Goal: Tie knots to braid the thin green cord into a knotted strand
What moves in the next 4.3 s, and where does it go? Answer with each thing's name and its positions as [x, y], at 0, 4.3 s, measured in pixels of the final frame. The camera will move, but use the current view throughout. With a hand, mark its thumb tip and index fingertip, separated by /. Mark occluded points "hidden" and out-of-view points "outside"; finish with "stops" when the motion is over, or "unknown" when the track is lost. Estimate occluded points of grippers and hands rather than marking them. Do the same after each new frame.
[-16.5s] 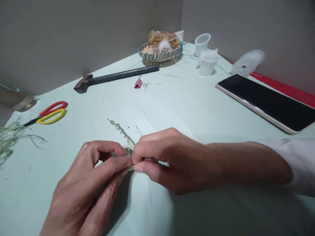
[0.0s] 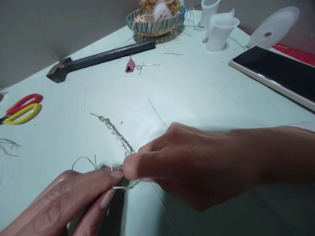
right hand: [169, 169]/[138, 186] [159, 171]/[126, 180]

